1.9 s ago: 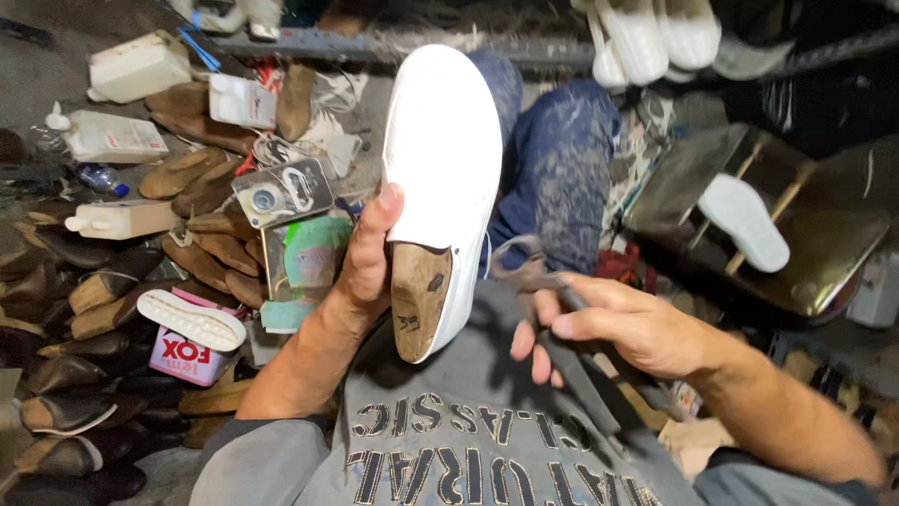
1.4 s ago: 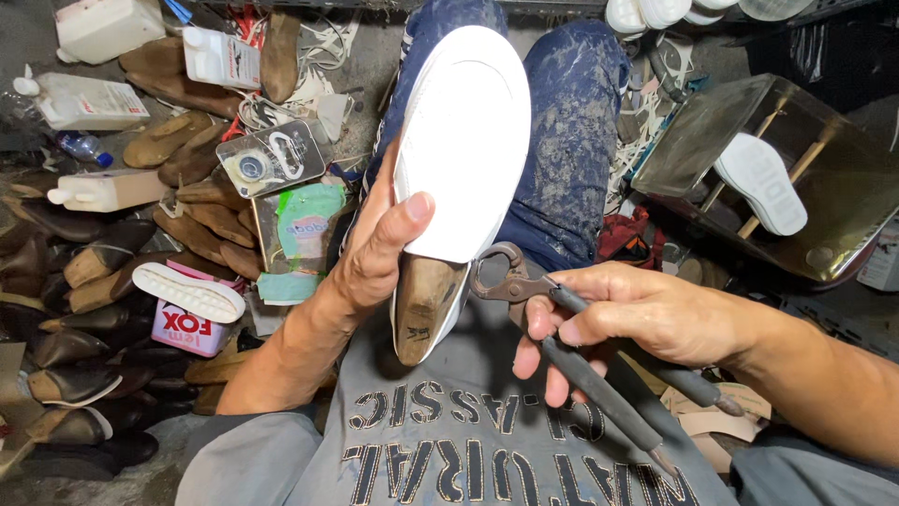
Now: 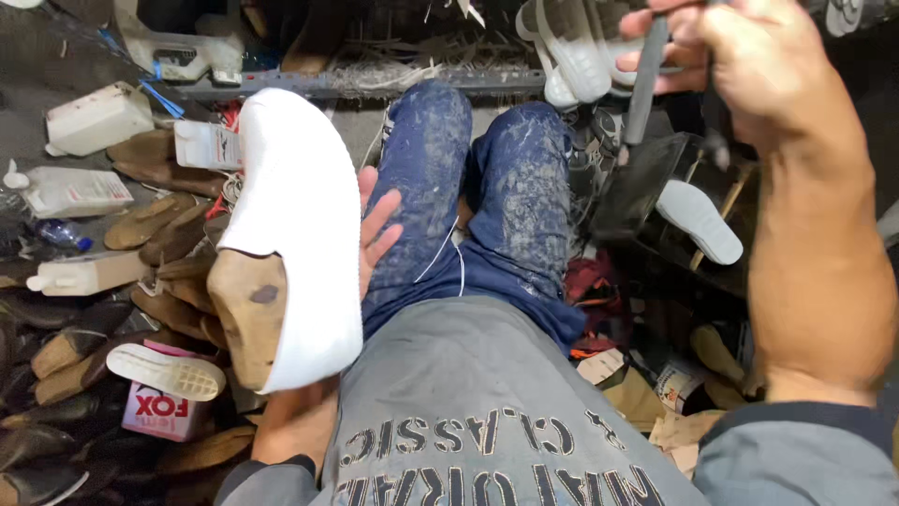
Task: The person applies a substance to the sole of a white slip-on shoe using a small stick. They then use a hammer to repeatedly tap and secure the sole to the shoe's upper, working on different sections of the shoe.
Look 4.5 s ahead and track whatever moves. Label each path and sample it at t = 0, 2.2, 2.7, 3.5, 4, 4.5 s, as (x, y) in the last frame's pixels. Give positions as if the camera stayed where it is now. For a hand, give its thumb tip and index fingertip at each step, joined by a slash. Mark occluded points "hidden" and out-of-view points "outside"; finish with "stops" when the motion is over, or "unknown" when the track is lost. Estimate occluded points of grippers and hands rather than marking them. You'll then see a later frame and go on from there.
white slip-on shoe on a wooden last: (292, 242) (479, 157) (491, 174) (495, 164) (487, 159) (486, 159)
cobbler's hammer with wooden handle: hidden (666, 48) (643, 236) (624, 212) (598, 199) (579, 182)
left hand: (303, 213)/(342, 180) (485, 148)/(440, 122) (463, 139)/(445, 113) (466, 135)/(449, 126) (462, 135)/(450, 123) (458, 134)/(451, 121)
right hand: (669, 55)/(651, 24) (621, 74)/(628, 65) (631, 229)/(583, 250) (564, 211)/(546, 208) (563, 205)/(562, 205) (563, 208)/(558, 237)

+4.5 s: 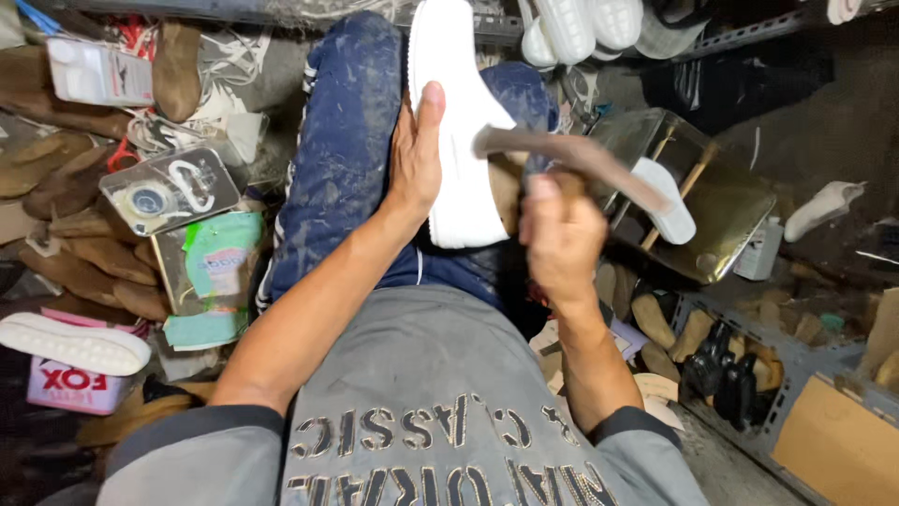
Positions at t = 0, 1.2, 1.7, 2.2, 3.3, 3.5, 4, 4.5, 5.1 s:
white slip-on shoe on a wooden last: (461, 129) (451, 164) (450, 169) (441, 299) (451, 310) (449, 303) (450, 303) (454, 288) (455, 284)
cobbler's hammer with wooden handle: (565, 169) (597, 261) (531, 246) (585, 309) (571, 338) (549, 335) (568, 339) (660, 294) (569, 367)
left hand: (429, 98)/(420, 74) (416, 144)/(465, 136) (417, 141)/(460, 146) (478, 227)/(483, 251) (489, 256)/(487, 267) (501, 254)/(495, 264) (488, 249)/(483, 266) (482, 242)/(492, 262) (482, 227)/(478, 247)
right hand: (544, 197)/(534, 227) (555, 257)/(548, 252) (500, 248)/(497, 215) (551, 314)/(537, 348) (531, 345)/(534, 335) (558, 353)/(571, 335) (553, 356)/(544, 349) (589, 384)/(587, 328) (525, 365)/(535, 355)

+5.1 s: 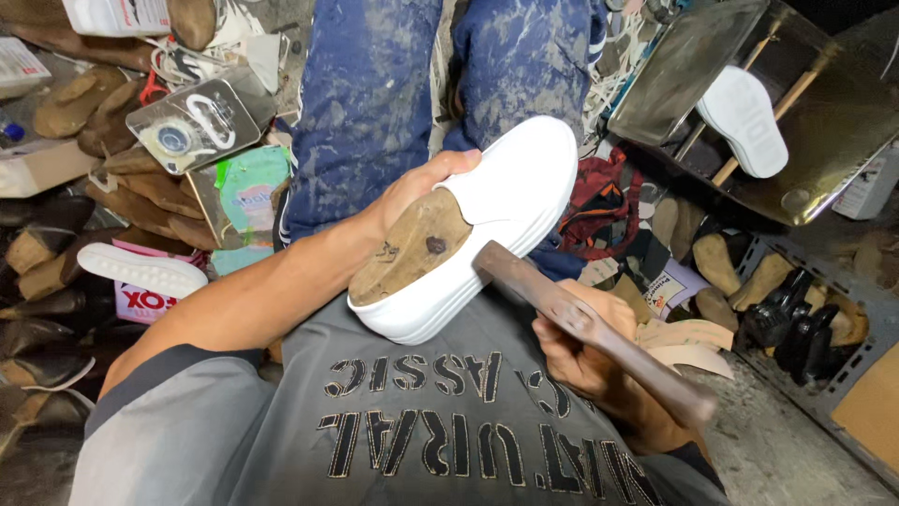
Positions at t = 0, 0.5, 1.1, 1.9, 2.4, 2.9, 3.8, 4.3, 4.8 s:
white slip-on shoe on a wooden last: (468, 232) (467, 231) (466, 232) (467, 230) (466, 235) (463, 178) (464, 118) (463, 119) (451, 108)
cobbler's hammer with wooden handle: (587, 330) (584, 320) (629, 334) (598, 278) (578, 291) (808, 252) (802, 68) (632, 30) (612, 2)
left hand: (498, 168)/(498, 189) (510, 177)/(506, 192) (492, 176)/(497, 191) (494, 172)/(498, 193) (479, 168)/(484, 189) (457, 120)/(491, 131) (461, 189)/(453, 113) (455, 189)/(447, 120) (446, 179)/(429, 104)
right hand: (538, 325)/(551, 314) (529, 313)/(536, 292) (578, 324)/(566, 302) (547, 298)/(556, 275) (541, 289)/(542, 279) (753, 259)/(723, 251) (762, 88)/(677, 116) (593, 32)/(584, 97) (578, 33)/(583, 78)

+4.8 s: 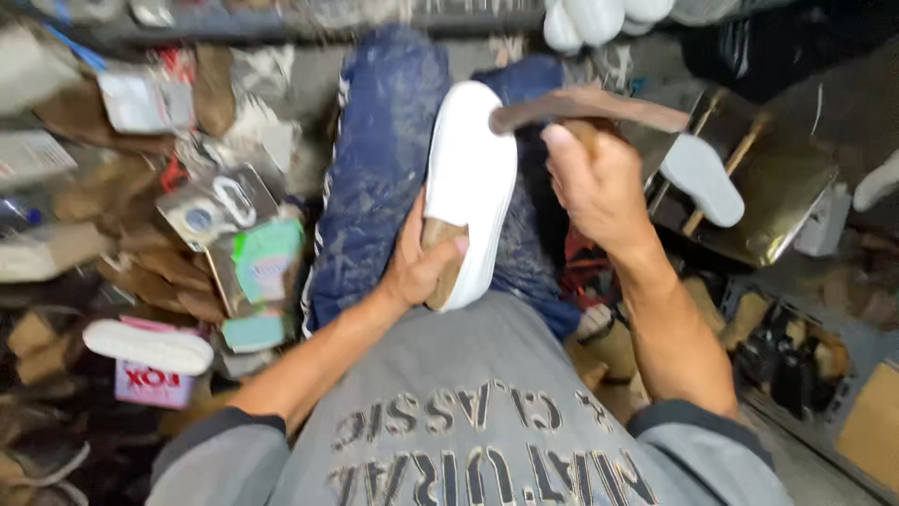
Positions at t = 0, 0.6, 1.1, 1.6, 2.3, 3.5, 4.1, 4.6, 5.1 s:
white slip-on shoe on a wooden last: (468, 194) (445, 237) (524, 336) (547, 339) (528, 264) (483, 170) (489, 150) (480, 153) (483, 162)
cobbler's hammer with wooden handle: (587, 119) (576, 203) (571, 184) (588, 188) (593, 203) (577, 87) (634, 161) (640, 206) (655, 253)
left hand: (467, 250)/(448, 192) (478, 356)/(367, 235) (496, 445)/(455, 288) (483, 402)/(486, 297) (514, 377)/(456, 220) (468, 185)/(463, 174) (476, 163)/(475, 178) (453, 156)/(466, 170) (444, 145)/(466, 147)
right hand: (565, 140)/(572, 169) (556, 203)/(555, 236) (553, 212)/(551, 206) (563, 198)/(579, 221) (567, 213)/(561, 221) (558, 92)/(530, 117) (581, 179)/(559, 201) (594, 217)/(579, 254) (612, 256)/(585, 242)

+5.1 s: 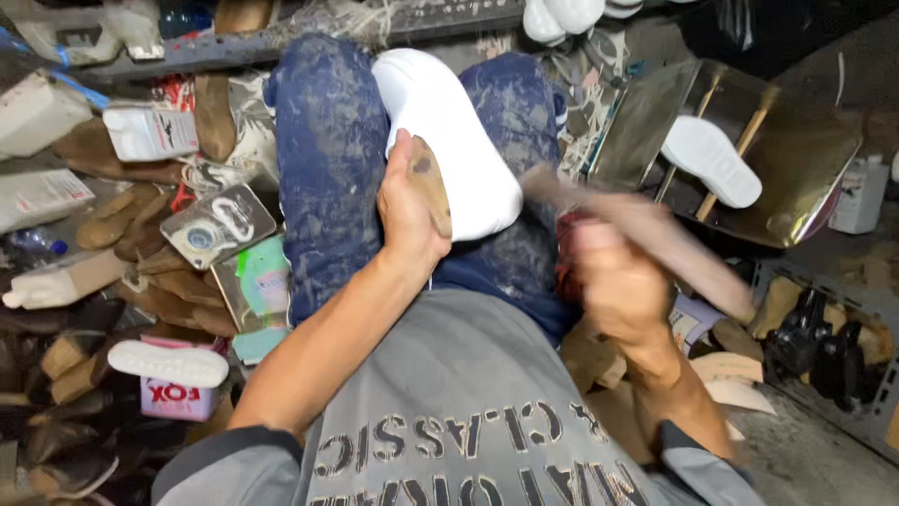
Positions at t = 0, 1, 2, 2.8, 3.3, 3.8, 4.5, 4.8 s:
white slip-on shoe on a wooden last: (449, 148) (470, 170) (467, 157) (450, 168) (449, 166) (448, 164) (450, 139) (447, 140)
cobbler's hammer with wooden handle: (635, 232) (687, 142) (678, 81) (614, 149) (654, 87) (638, 140) (553, 136) (550, 161)
left hand: (404, 134)/(431, 134) (469, 218)/(453, 172) (456, 131)/(444, 78) (446, 180)/(425, 154) (458, 186)/(432, 155) (454, 181)/(431, 150) (445, 159)/(431, 131) (446, 152)/(429, 128)
right hand: (589, 238)/(561, 225) (585, 180)/(575, 167) (590, 138)/(575, 112) (585, 153)/(570, 163) (572, 113)/(553, 132) (582, 165)/(542, 208) (544, 155)/(535, 190) (528, 157)/(528, 212)

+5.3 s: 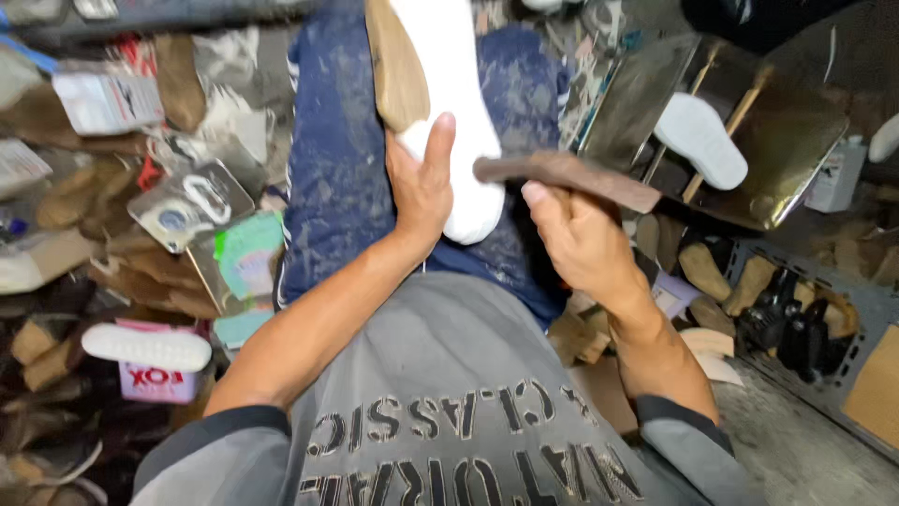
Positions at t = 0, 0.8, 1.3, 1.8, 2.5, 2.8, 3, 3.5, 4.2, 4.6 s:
white slip-on shoe on a wooden last: (447, 110) (436, 147) (464, 117) (457, 126) (437, 134) (444, 144) (449, 233) (488, 245) (468, 433) (484, 424)
cobbler's hammer with wooden handle: (565, 180) (679, 187) (650, 244) (710, 170) (504, 177) (472, 185) (716, 249) (676, 261) (527, 236) (533, 257)
left hand: (447, 116)/(420, 96) (395, 200)/(400, 84) (394, 114)/(408, 87) (392, 124)/(411, 97) (290, 129)/(351, 96) (303, 158)/(359, 140) (399, 238)/(370, 218) (447, 326)/(469, 191) outside/(421, 335) outside/(438, 326)
right hand: (560, 166)/(549, 225) (652, 200)/(639, 194) (576, 242)/(576, 240) (666, 167)/(632, 162) (476, 186)/(474, 156) (460, 201)/(453, 183) (681, 208)/(644, 216) (687, 273)/(663, 233) (498, 254)/(488, 222) (489, 251)/(494, 231)

